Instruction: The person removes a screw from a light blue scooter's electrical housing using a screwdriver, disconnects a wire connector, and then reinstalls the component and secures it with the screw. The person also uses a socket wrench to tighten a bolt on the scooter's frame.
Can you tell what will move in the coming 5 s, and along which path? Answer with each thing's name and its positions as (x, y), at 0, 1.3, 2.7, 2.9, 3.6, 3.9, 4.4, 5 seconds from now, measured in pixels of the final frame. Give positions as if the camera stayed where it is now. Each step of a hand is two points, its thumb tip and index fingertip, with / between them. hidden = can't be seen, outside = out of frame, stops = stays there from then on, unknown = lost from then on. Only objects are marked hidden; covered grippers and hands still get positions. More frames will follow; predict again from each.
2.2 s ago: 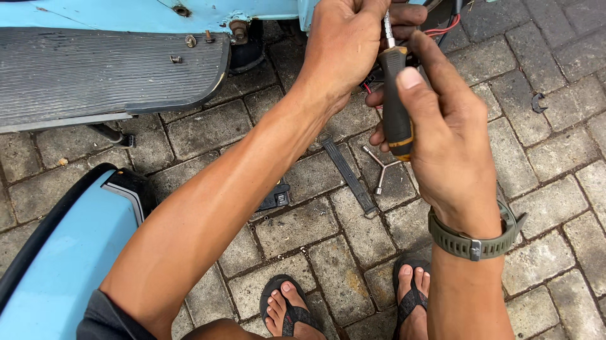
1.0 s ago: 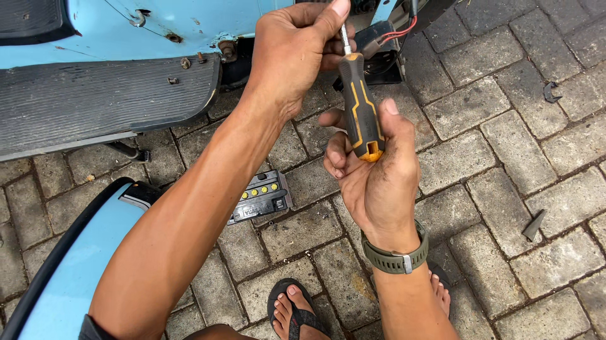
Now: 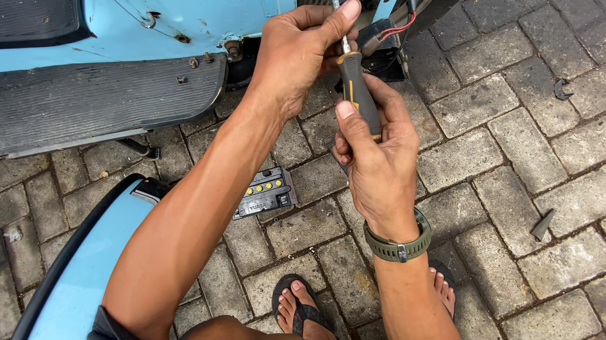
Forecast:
screwdriver with black and orange handle: (352, 77) (353, 83) (354, 79) (363, 74) (381, 79) (386, 81) (377, 105) (377, 173)
grey finned metal voltage regulator: hidden hidden hidden hidden outside outside (337, 21) (326, 81)
wiring bundle with connector and red and black leads: (376, 40) (376, 40) (376, 40) (376, 40) (376, 40) (376, 40) (380, 46) (356, 66)
left hand: (356, 6)/(347, 33) (340, 7)/(358, 13) (358, 32)/outside (352, 21)/outside (356, 6)/outside (356, 1)/outside (361, 31)/(315, 22) (340, 79)/(315, 52)
right hand: (345, 107)/(357, 80) (344, 118)/(354, 86) (368, 101)/(353, 78) (374, 101)/(366, 75) (396, 106)/(389, 81) (410, 106)/(397, 83) (410, 129)/(388, 106) (397, 189)/(384, 167)

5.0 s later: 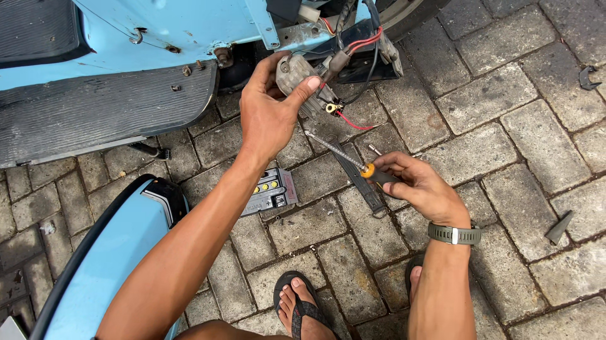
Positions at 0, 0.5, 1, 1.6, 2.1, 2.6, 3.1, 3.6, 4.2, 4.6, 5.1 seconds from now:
screwdriver with black and orange handle: (369, 172) (343, 198) (334, 217) stops
grey finned metal voltage regulator: (303, 83) (305, 108) (295, 135) (301, 135) (303, 139) (301, 143) (294, 133) (291, 133) (294, 139) (289, 160) (285, 166)
wiring bundle with connector and red and black leads: (336, 66) (326, 85) (308, 108) (316, 109) (319, 107) (317, 112) (317, 111) (317, 113) (326, 105) (330, 116) (333, 112)
left hand: (316, 81)/(291, 54) (290, 96)/(288, 75) (281, 106)/(299, 90) (282, 120)/(293, 104) (277, 125)/(283, 112) (297, 131)/(287, 119) (298, 130)/(282, 117) (296, 129)/(279, 112) (295, 133)/(281, 119) (289, 147)/(280, 130) (280, 147)/(275, 127)
right hand: (385, 190)/(374, 167) (353, 197)/(354, 185) (319, 145)/(324, 103) (322, 137)/(329, 110) (324, 124)/(320, 117) (321, 124)/(315, 120) (321, 118)/(311, 112) (321, 116)/(311, 112) (327, 112)/(322, 112) (338, 108)/(329, 113) (341, 103)/(330, 112)

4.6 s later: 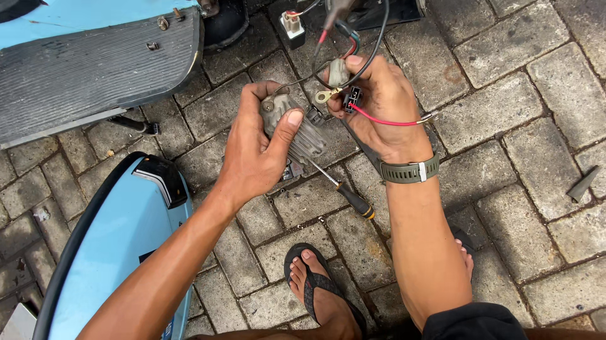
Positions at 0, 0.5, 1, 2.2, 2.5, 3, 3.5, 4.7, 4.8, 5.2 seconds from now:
grey finned metal voltage regulator: (295, 128) (294, 137) (304, 135) (312, 116) (304, 109) (307, 113) (304, 119) (295, 105) stops
wiring bundle with connector and red and black leads: (340, 72) (347, 68) (349, 66) (352, 72) (340, 75) (340, 74) (351, 68) (327, 74) stops
left hand: (296, 112)/(282, 93) (287, 113)/(277, 87) (290, 106)/(285, 82) (297, 121)/(297, 79) (285, 102)/(287, 66) (290, 103)/(296, 71) (295, 109)/(295, 78) (272, 81)/(275, 59) (273, 81)/(275, 61) (277, 80)/(277, 60)
right hand: (352, 59)/(341, 67) (361, 50)/(345, 64) (364, 49)/(346, 65) (369, 56)/(358, 83) (354, 66)/(333, 75) (356, 65)/(333, 79) (367, 57)/(346, 70) (339, 74)/(322, 66) (340, 74)/(322, 64) (340, 70)/(333, 55)

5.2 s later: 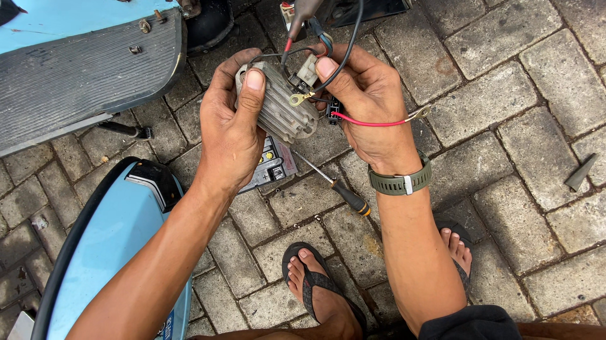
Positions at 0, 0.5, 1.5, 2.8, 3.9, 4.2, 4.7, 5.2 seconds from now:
left hand: (256, 78)/(257, 58) (253, 79)/(258, 54) (251, 76)/(262, 54) (248, 72)/(252, 55) (247, 69)/(255, 49) (249, 69)/(255, 50) (253, 67)/(258, 50) (246, 61)/(259, 55)
right hand: (321, 66)/(313, 50) (323, 67)/(314, 47) (332, 66)/(314, 55) (322, 69)/(316, 55) (320, 72)/(327, 68) (318, 75)/(330, 71) (322, 73)/(332, 69) (313, 76)/(321, 73)

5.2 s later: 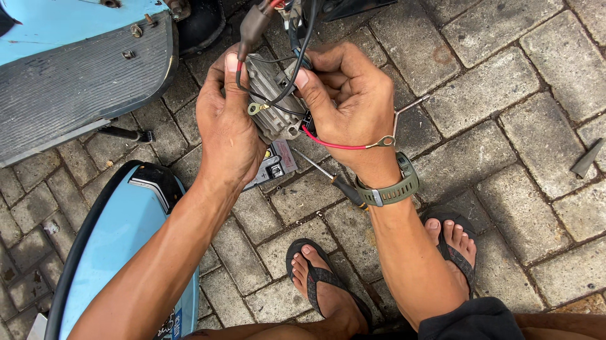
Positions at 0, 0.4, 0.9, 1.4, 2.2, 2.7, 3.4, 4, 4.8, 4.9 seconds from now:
grey finned metal voltage regulator: (270, 96) (269, 95) (269, 96) (265, 89) (249, 88) (245, 88) (261, 53) (280, 15) stops
wiring bundle with connector and red and black leads: (293, 68) (294, 69) (291, 71) (293, 68) (285, 68) (280, 75) (282, 17) outside outside outside
left hand: (232, 61)/(247, 54) (232, 62)/(242, 49) (233, 64)/(238, 50) (241, 54)/(242, 39) (222, 42)/(234, 34) (232, 44)/(238, 34) (235, 23)/(253, 5) outside (256, 6)/outside (261, 9)/outside
right hand: (298, 74)/(308, 70) (296, 75)/(309, 72) (295, 73)/(315, 80) (296, 73)/(320, 82) (311, 87)/(288, 72) (317, 82)/(289, 78) (291, 20)/(292, 14) outside outside outside

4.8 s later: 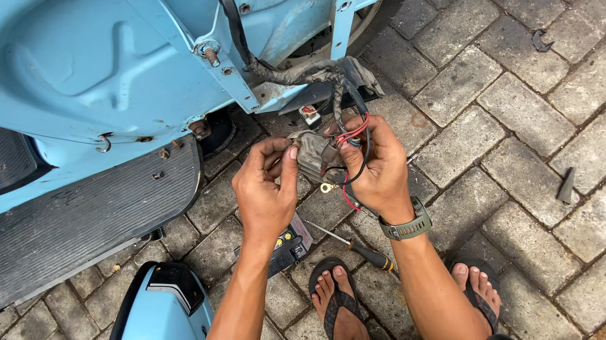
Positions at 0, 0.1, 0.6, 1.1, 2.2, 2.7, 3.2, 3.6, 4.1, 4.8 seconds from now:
screwdriver with black and orange handle: (354, 246) (354, 246) (354, 246) (355, 246) (376, 216) (353, 180) (343, 165) (346, 163) (346, 161) (339, 143)
grey finned metal voltage regulator: (312, 156) (315, 158) (300, 145) (302, 133) (288, 115) (290, 84) (289, 83) (286, 83) (286, 83) (282, 71)
wiring bundle with connector and red and black leads: (347, 142) (348, 141) (340, 129) (357, 92) stops
left hand: (291, 154)/(285, 146) (296, 155)/(288, 148) (297, 153)/(289, 132) (296, 137)/(284, 117) (285, 132)/(268, 108) (285, 103)/(266, 77) (284, 101)/(265, 78) (283, 103)/(264, 81) (282, 104)/(263, 82) (287, 100)/(269, 93)
right hand: (348, 141)/(352, 131) (342, 145)/(346, 135) (339, 133)/(338, 122) (359, 246)/(358, 237) (394, 244)/(373, 215) (365, 210)/(357, 177) (352, 196)/(341, 163) (352, 196)/(340, 162) (349, 196)/(340, 163) (334, 176)/(325, 142)

